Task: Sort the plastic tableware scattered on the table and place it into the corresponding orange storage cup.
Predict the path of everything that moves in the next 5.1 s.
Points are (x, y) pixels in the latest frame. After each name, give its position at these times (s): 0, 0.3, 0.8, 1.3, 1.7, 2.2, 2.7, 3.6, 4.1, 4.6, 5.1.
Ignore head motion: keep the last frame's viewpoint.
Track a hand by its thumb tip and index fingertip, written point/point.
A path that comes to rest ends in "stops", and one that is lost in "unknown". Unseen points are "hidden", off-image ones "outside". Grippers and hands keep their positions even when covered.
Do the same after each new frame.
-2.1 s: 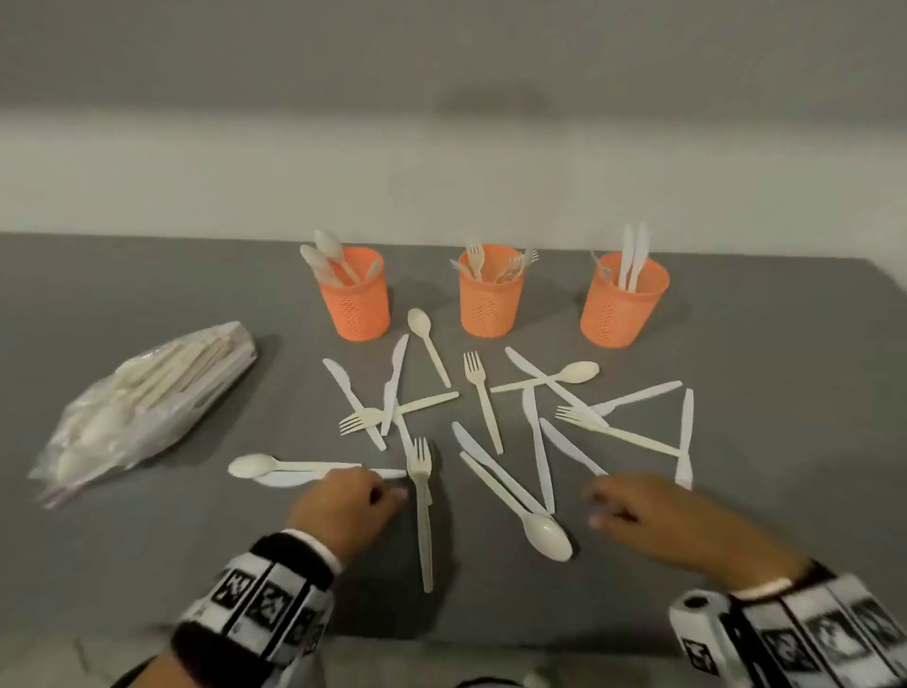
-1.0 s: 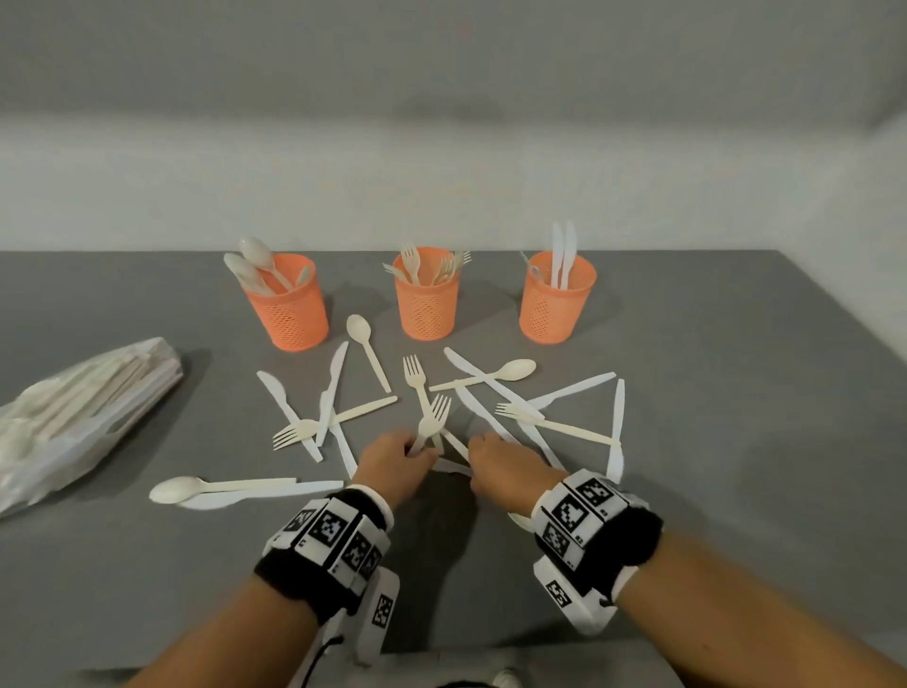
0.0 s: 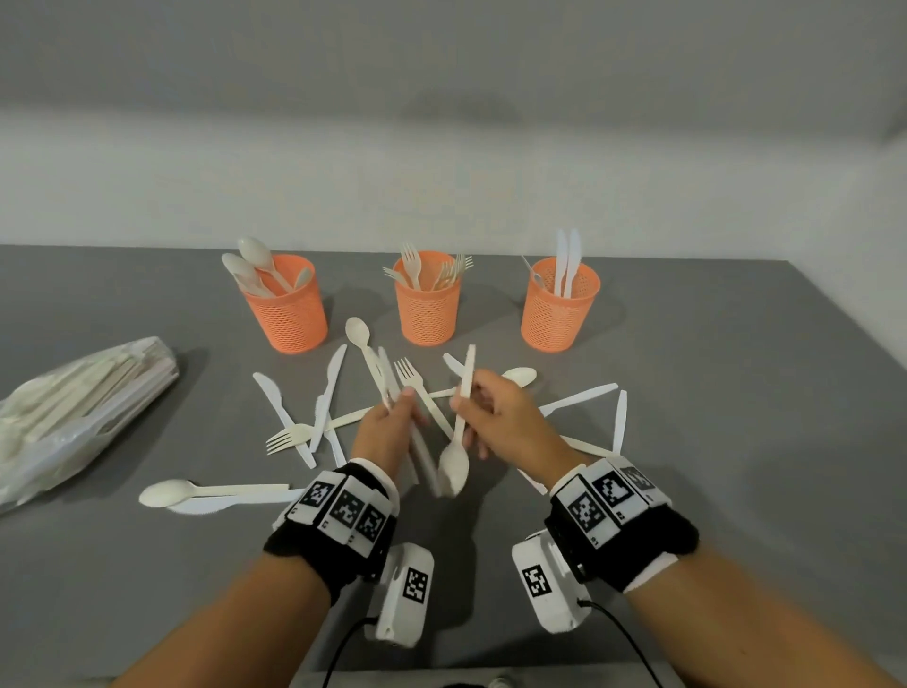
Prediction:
bunch of mixed plastic cutlery: (402, 423) (413, 424) (394, 435) (390, 441) (392, 442) (402, 447) (369, 457) (355, 382) (291, 403) (295, 396) (297, 393)
cream plastic spoon: (461, 423) (423, 431) (398, 435) (396, 441) (398, 440) (408, 445) (372, 459) hidden hidden hidden hidden
cream plastic fork: (578, 445) (578, 445) (578, 445) (566, 418) (608, 430) (581, 453) hidden hidden hidden hidden hidden
bunch of white plastic knives: (485, 387) (485, 387) (485, 387) (550, 405) (595, 423) (595, 455) (523, 434) (355, 369) hidden hidden hidden
cream plastic spoon: (499, 380) (499, 380) (499, 380) (499, 380) (499, 380) (499, 380) (499, 380) (499, 380) (484, 371) (431, 405) (327, 383)
left hand: (408, 387)/(421, 420) (427, 371)/(451, 406) (411, 393)/(411, 423) (410, 403)/(410, 433) (412, 405)/(412, 433) (423, 413)/(420, 443) (393, 421)/(387, 452) (378, 346)/(404, 362) (318, 357)/(301, 387) (327, 371)/(331, 377) (327, 356)/(346, 369)
right hand: (452, 395)/(456, 404) (432, 437)/(412, 431) (520, 400)/(521, 404) (578, 432)/(574, 400) (625, 436)/(611, 430) (570, 445)/(587, 434) (514, 447)/(528, 443) (350, 391)/(350, 377) (468, 372)/(478, 375) (431, 409)/(443, 400) (323, 375)/(303, 386)

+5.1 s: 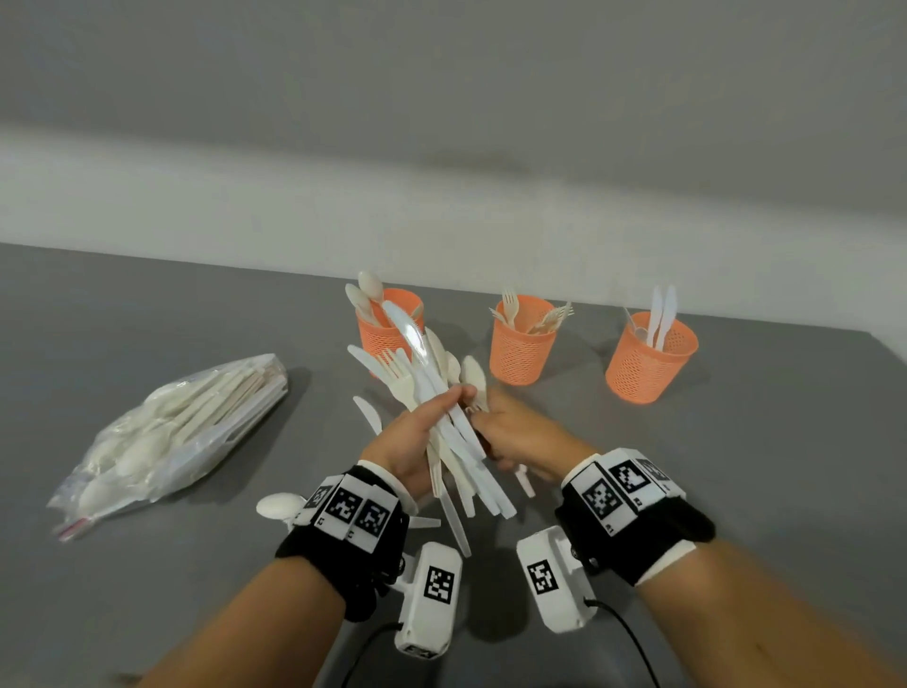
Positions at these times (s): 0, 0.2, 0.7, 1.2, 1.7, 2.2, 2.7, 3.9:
bunch of mixed plastic cutlery: (437, 423) (438, 422) (456, 411) (488, 411) (506, 410) (519, 388) (535, 363) (521, 360)
bunch of white plastic knives: hidden hidden hidden hidden (541, 364) (670, 273) (652, 316) (668, 318)
left hand: (468, 390)/(481, 404) (463, 391)/(475, 405) (478, 376)/(488, 383) (491, 363)/(518, 370) (524, 379)/(535, 371) (541, 355)/(545, 354) (555, 331)/(564, 337) (537, 332)/(545, 333)
right hand: (460, 408)/(449, 417) (467, 428)/(467, 444) (461, 415)/(474, 428) (484, 405)/(487, 419) (525, 396)/(506, 374) (650, 279)/(647, 300) (660, 291)/(674, 267) (550, 347)/(546, 354)

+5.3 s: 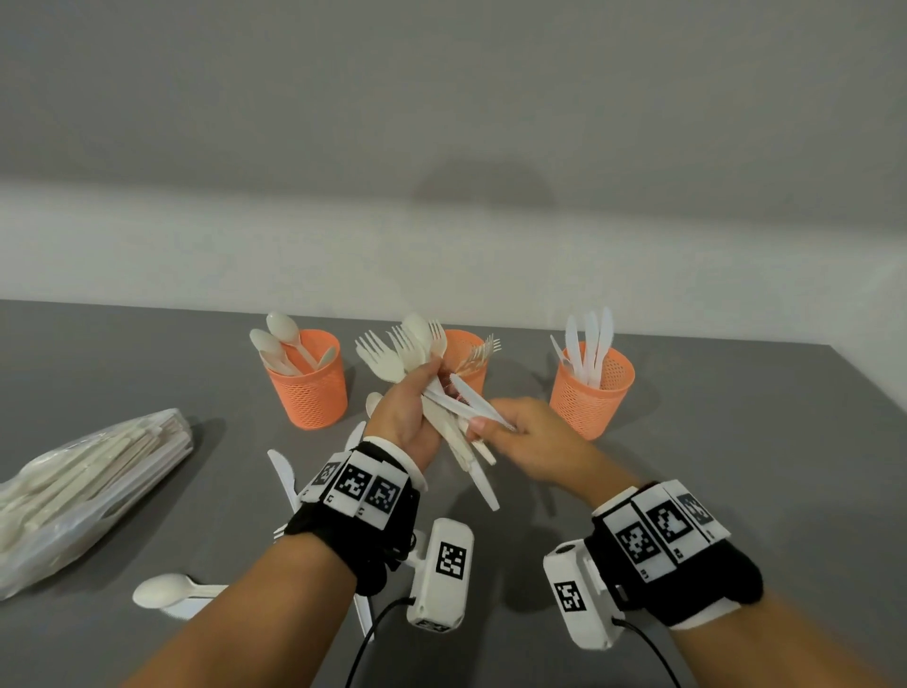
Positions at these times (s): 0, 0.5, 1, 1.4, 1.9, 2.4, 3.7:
bunch of mixed plastic cutlery: (429, 397) (430, 404) (432, 409) (415, 397) (465, 418) (478, 412) (374, 386)
bunch of white plastic knives: (475, 406) (494, 438) (518, 483) (652, 396) (613, 340) hidden (594, 351)
left hand: (441, 358)/(453, 368) (429, 362)/(447, 371) (434, 373)/(453, 371) (423, 365)/(440, 355) (489, 422)/(494, 397) (505, 406)/(506, 388) (402, 410)/(399, 400)
right hand: (469, 416)/(461, 435) (481, 455)/(483, 453) (497, 483)/(490, 488) (622, 372)/(608, 368) (600, 332)/(597, 315) (537, 342)/(533, 344) (391, 326)/(395, 356)

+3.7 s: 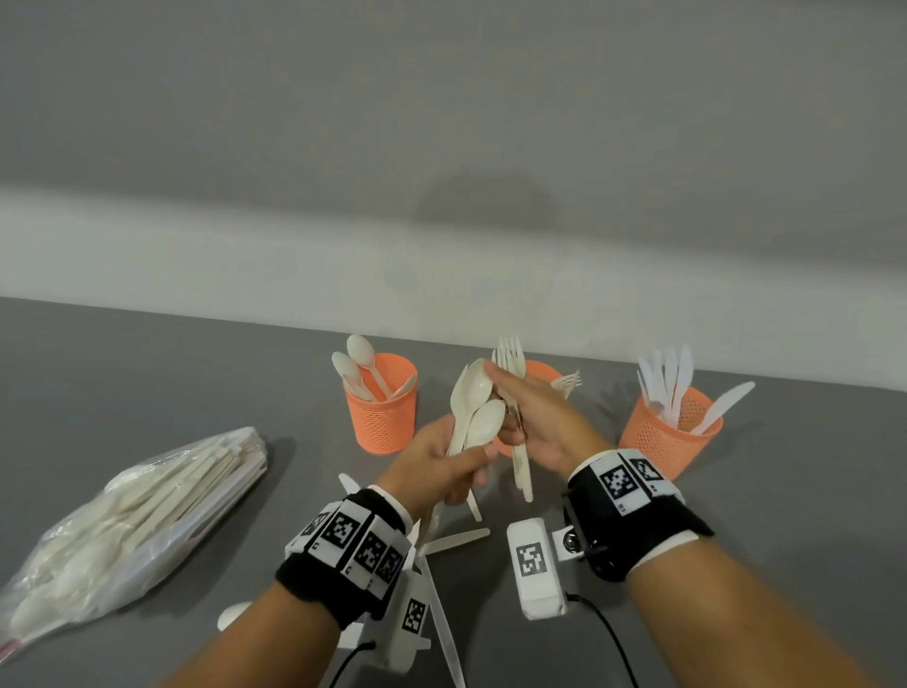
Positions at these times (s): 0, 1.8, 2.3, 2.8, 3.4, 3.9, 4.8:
bunch of mixed plastic cutlery: (469, 423) (357, 328) hidden hidden hidden hidden hidden
white plastic knife: (380, 536) (380, 536) (380, 536) (380, 536) (414, 493) (416, 575) hidden
white plastic knife: (416, 509) (416, 509) (416, 509) (416, 509) (416, 509) (403, 520) (379, 503)
white plastic knife: hidden (441, 608) (441, 608) (441, 608) (441, 608) (441, 608) (501, 536)
cream plastic fork: hidden (428, 557) (428, 557) (428, 557) (428, 557) (438, 575) (475, 497)
cream plastic spoon: (296, 628) (296, 628) (296, 628) (311, 644) (349, 550) (370, 545) (357, 523)
white plastic knife: (331, 649) (331, 649) (331, 649) (354, 658) hidden hidden hidden
bunch of cream plastic forks: (516, 411) (531, 384) stops
left hand: (496, 449)/(496, 439) (379, 332)/(359, 299) (378, 347)/(389, 306) (309, 614)/(292, 664) (354, 586)/(333, 581) (364, 581)/(347, 574) (391, 542)/(364, 527)

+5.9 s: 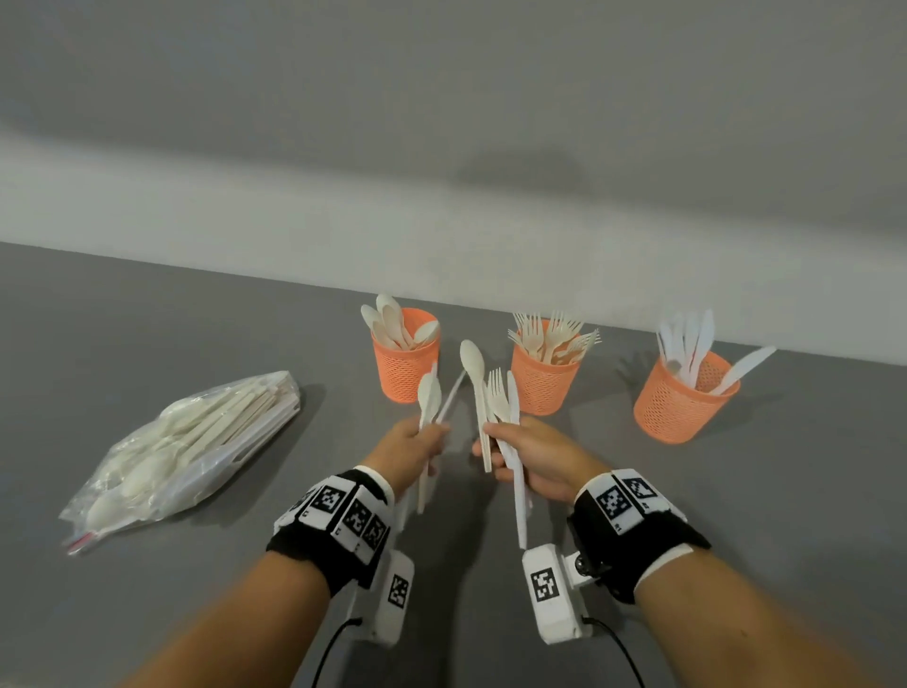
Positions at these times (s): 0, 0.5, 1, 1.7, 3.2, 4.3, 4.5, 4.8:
cream plastic spoon: (479, 397) (450, 363) (471, 364) hidden hidden hidden hidden hidden
white plastic knife: (517, 461) (498, 445) (530, 424) hidden hidden hidden hidden hidden
cream plastic fork: (505, 426) (489, 399) (529, 382) hidden hidden hidden hidden hidden
cream plastic spoon: (427, 426) (435, 398) (469, 385) (488, 380) (493, 385) (473, 338) (459, 325) (507, 367)
bunch of white plastic knives: hidden hidden hidden (520, 379) (543, 379) (522, 396) (554, 417) (579, 349)
left hand: (444, 424)/(444, 440) (470, 375)/(476, 403) (492, 372)/(507, 380) (505, 392)/(510, 406) (512, 362)/(538, 384) (502, 323)/(497, 345) (475, 318)/(483, 323) (537, 349)/(551, 353)
right hand: (482, 426)/(479, 429) (465, 394)/(455, 418) (508, 364)/(494, 363) (522, 351)/(499, 340) (531, 349)/(511, 349) (511, 423)/(517, 431) (560, 447)/(555, 464) (541, 391)/(551, 380)

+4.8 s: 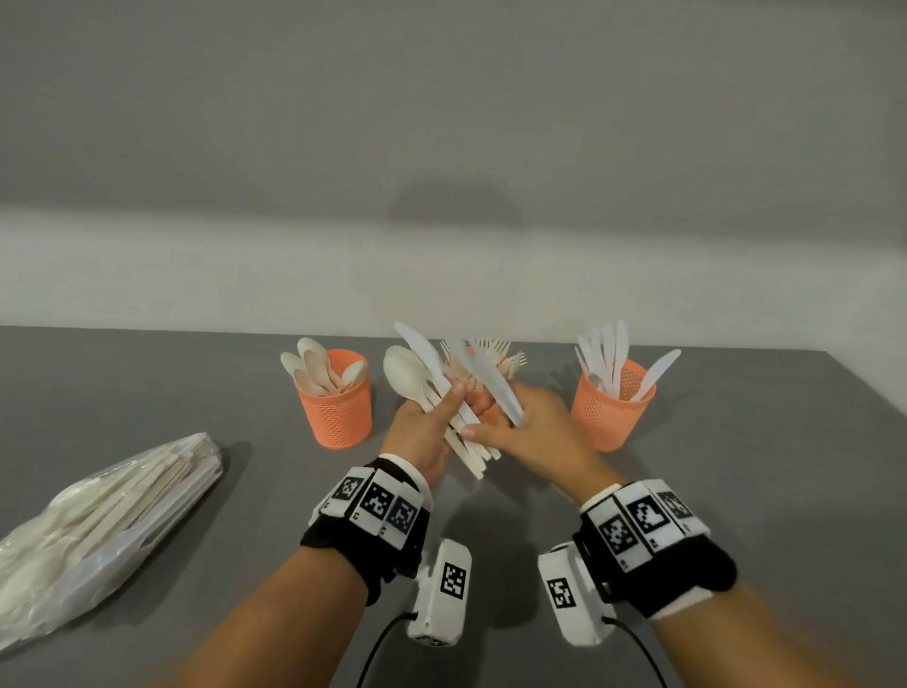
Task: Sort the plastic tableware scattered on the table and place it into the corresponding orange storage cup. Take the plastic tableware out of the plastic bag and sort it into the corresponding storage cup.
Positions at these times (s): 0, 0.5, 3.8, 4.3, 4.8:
clear plastic bag of cutlery: (99, 536) (99, 536) (173, 562) (409, 522) (411, 538)
cream plastic spoon: (432, 406) (453, 413) hidden hidden hidden
bunch of white plastic knives: (490, 386) (516, 377) (611, 362) stops
left hand: (459, 384)/(474, 387) (480, 391)/(494, 397) (203, 550)/(157, 532) (387, 582)/(384, 524) (348, 484)/(362, 450)
right hand: (464, 429)/(474, 417) (507, 394)/(496, 380) unknown

